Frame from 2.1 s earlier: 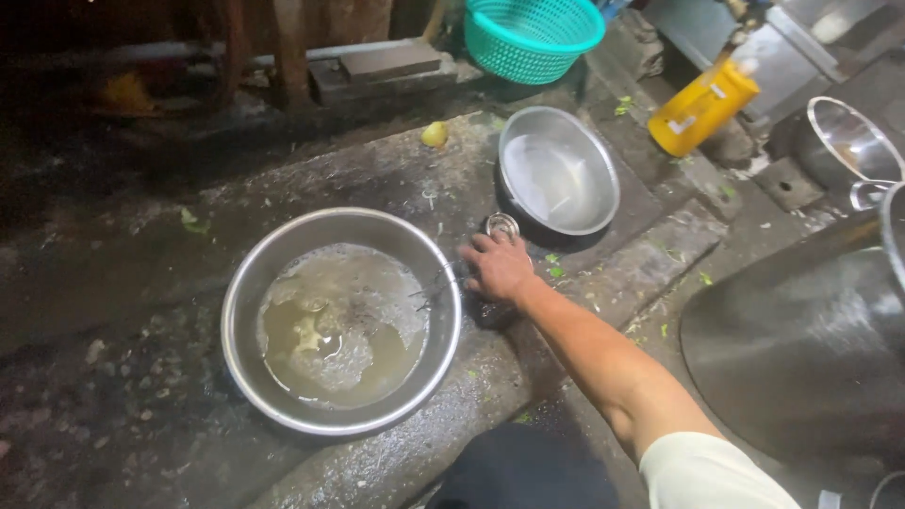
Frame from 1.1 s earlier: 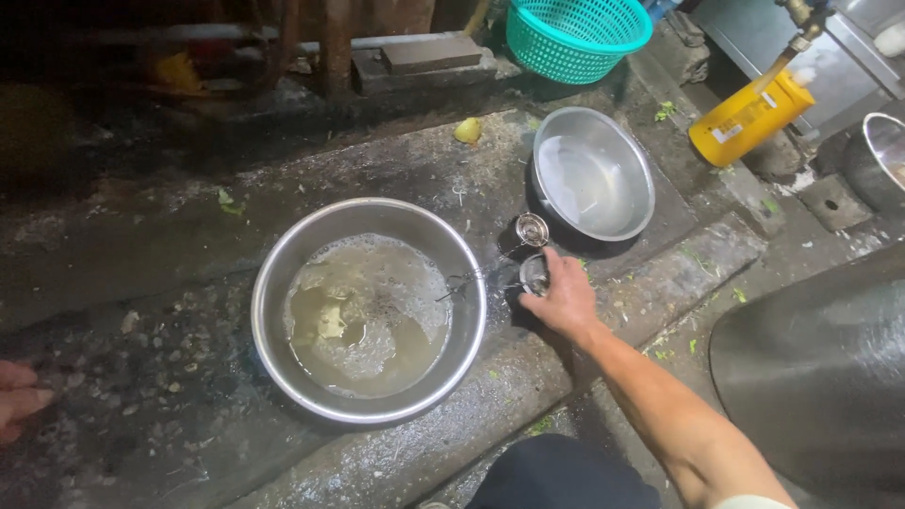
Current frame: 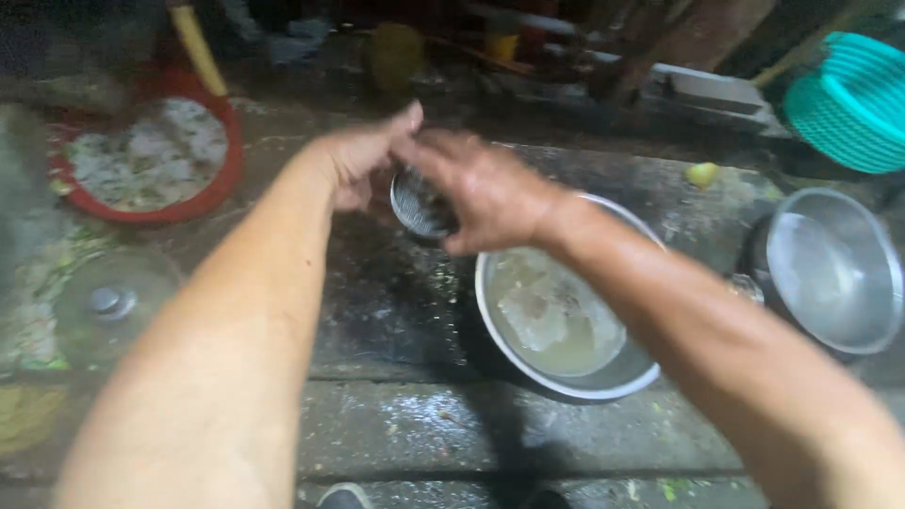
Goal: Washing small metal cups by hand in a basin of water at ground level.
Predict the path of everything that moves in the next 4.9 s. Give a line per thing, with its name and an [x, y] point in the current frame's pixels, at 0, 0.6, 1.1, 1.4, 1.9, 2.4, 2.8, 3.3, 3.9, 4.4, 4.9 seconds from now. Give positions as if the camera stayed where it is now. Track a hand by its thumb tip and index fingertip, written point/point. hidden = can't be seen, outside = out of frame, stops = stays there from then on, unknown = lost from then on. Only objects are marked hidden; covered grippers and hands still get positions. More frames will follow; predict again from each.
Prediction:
wide steel infuser cup: [426, 206] [387, 305] [386, 306] [389, 306] [375, 310] [376, 307] [371, 292] [364, 283] stops
round steel mesh lid: [423, 201] [386, 301] [386, 301] [389, 301] [375, 305] [376, 302] [371, 288] [364, 280] [367, 280] [371, 279] [386, 256]
left hand: [427, 100]/[440, 151] [376, 277]/[365, 281] [373, 283]/[368, 279] [381, 288]/[373, 290] [353, 299]/[355, 292] [350, 303]/[357, 292] [345, 289]/[352, 276] [331, 282]/[335, 278] [337, 281]/[340, 274] [339, 280]/[345, 274] [335, 273]/[343, 268]
right hand: [451, 242]/[391, 137] [408, 327]/[421, 263] [402, 308]/[407, 308] [410, 309]/[411, 314] [396, 314]/[403, 313] [398, 310]/[402, 312] [391, 292]/[409, 300] [393, 282]/[413, 288] [375, 294]/[397, 279] [403, 282]/[401, 265] [393, 255]/[391, 254]

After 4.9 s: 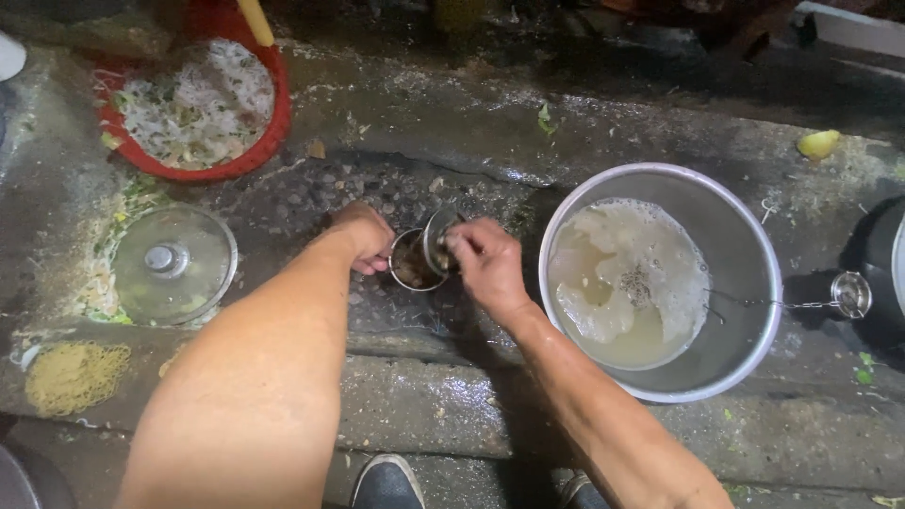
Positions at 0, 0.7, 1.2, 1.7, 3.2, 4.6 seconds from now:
round steel mesh lid: [443, 240] [448, 195] [397, 159] [355, 128] [633, 297] [610, 319]
steel wool scrubber: [636, 284] [636, 284] [636, 284] hidden hidden [645, 302]
left hand: [386, 252]/[394, 246] [491, 171]/[479, 185] [416, 95]/[371, 79] [382, 148]/[369, 117] [663, 253]/[640, 267] [621, 323]/[614, 294]
right hand: [450, 239]/[448, 238] [458, 195]/[459, 185] [448, 222]/[461, 193] [605, 232]/[616, 217] [623, 286]/[617, 270] [638, 305]/[629, 291]

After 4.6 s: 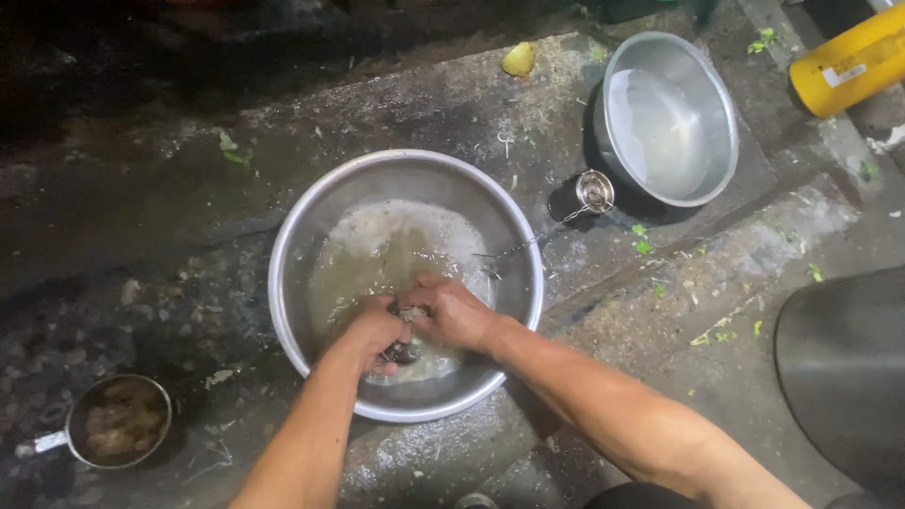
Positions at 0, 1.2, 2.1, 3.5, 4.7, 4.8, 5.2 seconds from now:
round steel mesh lid: [403, 339] [380, 313] [408, 321] [408, 309] [385, 301] [375, 297] [365, 275]
steel wool scrubber: [414, 314] hidden [437, 284] hidden hidden hidden [444, 278]
left hand: [410, 342]/[400, 306] [377, 294]/[366, 284] [422, 306]/[394, 292] [418, 329]/[412, 311] [384, 302]/[373, 291] [367, 301]/[360, 300] [381, 289]/[367, 282]
right hand: [409, 321]/[395, 311] [435, 296]/[430, 288] [420, 316]/[422, 286] [419, 321]/[395, 304] [423, 308]/[409, 293] [439, 286]/[432, 272] [442, 285]/[436, 268]

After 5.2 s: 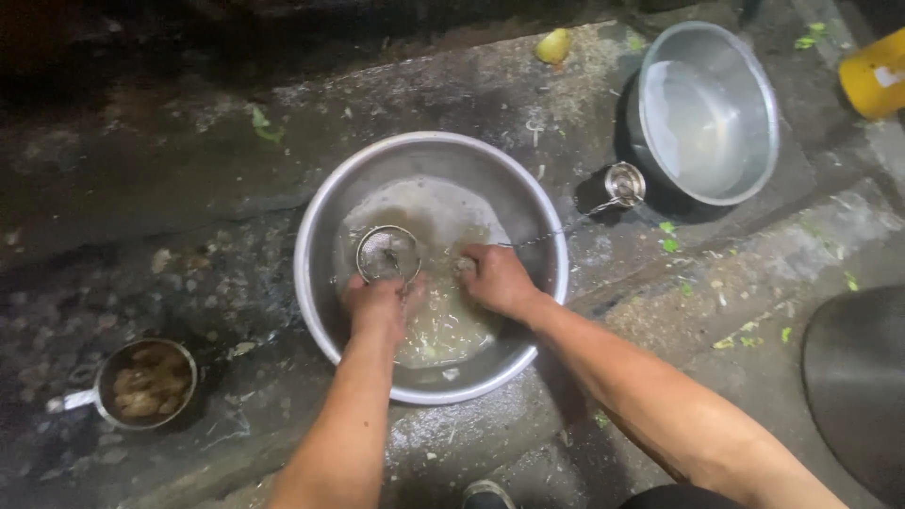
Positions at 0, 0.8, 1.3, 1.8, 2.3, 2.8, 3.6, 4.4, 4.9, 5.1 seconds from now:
round steel mesh lid: [387, 256] [410, 261] [399, 260] [403, 262] [409, 264] [378, 211] [169, 113] [193, 210] stops
narrow steel infuser cup with chain: [612, 188] [612, 188] [612, 188] [612, 188] [612, 188] [612, 188] [612, 188] [608, 186] [654, 165] [641, 111]
small shiny steel lid: [625, 184] [625, 184] [625, 184] [625, 184] [625, 184] [625, 184] [625, 184] [617, 178] [681, 156] [689, 89]
steel wool scrubber: [465, 264] hidden hidden hidden hidden hidden [488, 298] stops
left hand: [402, 272]/[389, 263] [416, 283]/[405, 268] [403, 280]/[403, 279] [400, 283]/[394, 282] [407, 278]/[400, 265] [357, 251]/[356, 240] [160, 133]/[167, 134] [326, 312]/[282, 249] [303, 308]/[279, 258] [136, 410]/[90, 423]
right hand: [463, 271]/[458, 254] [448, 291]/[426, 259] [461, 291]/[439, 283] [452, 316]/[422, 284] [468, 306]/[457, 287] [465, 310]/[467, 282] [583, 202]/[589, 182] [588, 192]/[625, 181] [647, 159]/[664, 159] [662, 110]/[646, 117]

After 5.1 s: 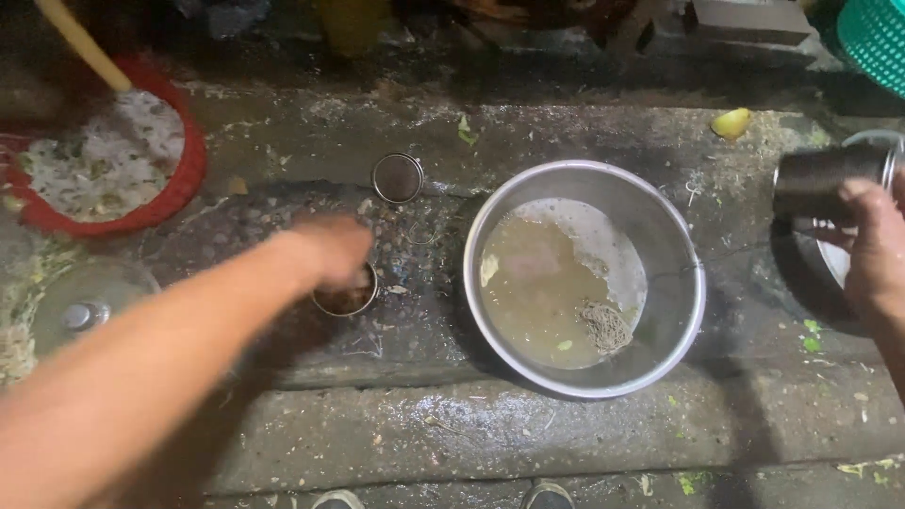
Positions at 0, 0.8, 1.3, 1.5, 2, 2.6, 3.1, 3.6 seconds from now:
wide steel infuser cup: [345, 288] [278, 282] [255, 281] stops
narrow steel infuser cup with chain: [834, 184] [362, 295] [362, 317] [365, 319] [363, 318] [361, 321] [365, 314] [349, 320]
small shiny steel lid: [894, 173] [367, 293] [367, 315] [369, 317] [367, 315] [365, 317] [371, 306] hidden
left hand: [364, 289]/[336, 286] [257, 305]/[270, 248] [351, 316]/[342, 300] [347, 322]/[345, 311] [350, 326]/[338, 315] [339, 326]/[338, 316] [334, 320]/[340, 312] [319, 320]/[327, 321]
right hand: [858, 187]/[836, 192] [367, 329]/[357, 264] [370, 333]/[385, 287] [380, 313]/[388, 303] [371, 319]/[385, 291] [387, 308]/[380, 300] [391, 307]/[388, 291] [416, 314]/[415, 285]

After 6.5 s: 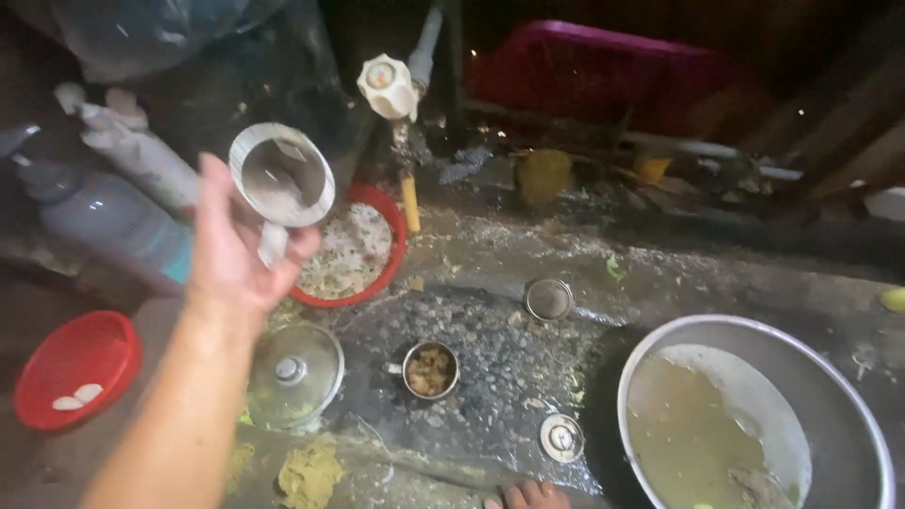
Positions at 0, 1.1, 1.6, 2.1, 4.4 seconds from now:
wide steel infuser cup: [430, 370] [430, 370] [445, 396] [477, 453] hidden
left hand: [212, 155]/[285, 157] [408, 380]/[386, 349] [440, 375]/[429, 374] [480, 397]/[478, 399] unknown

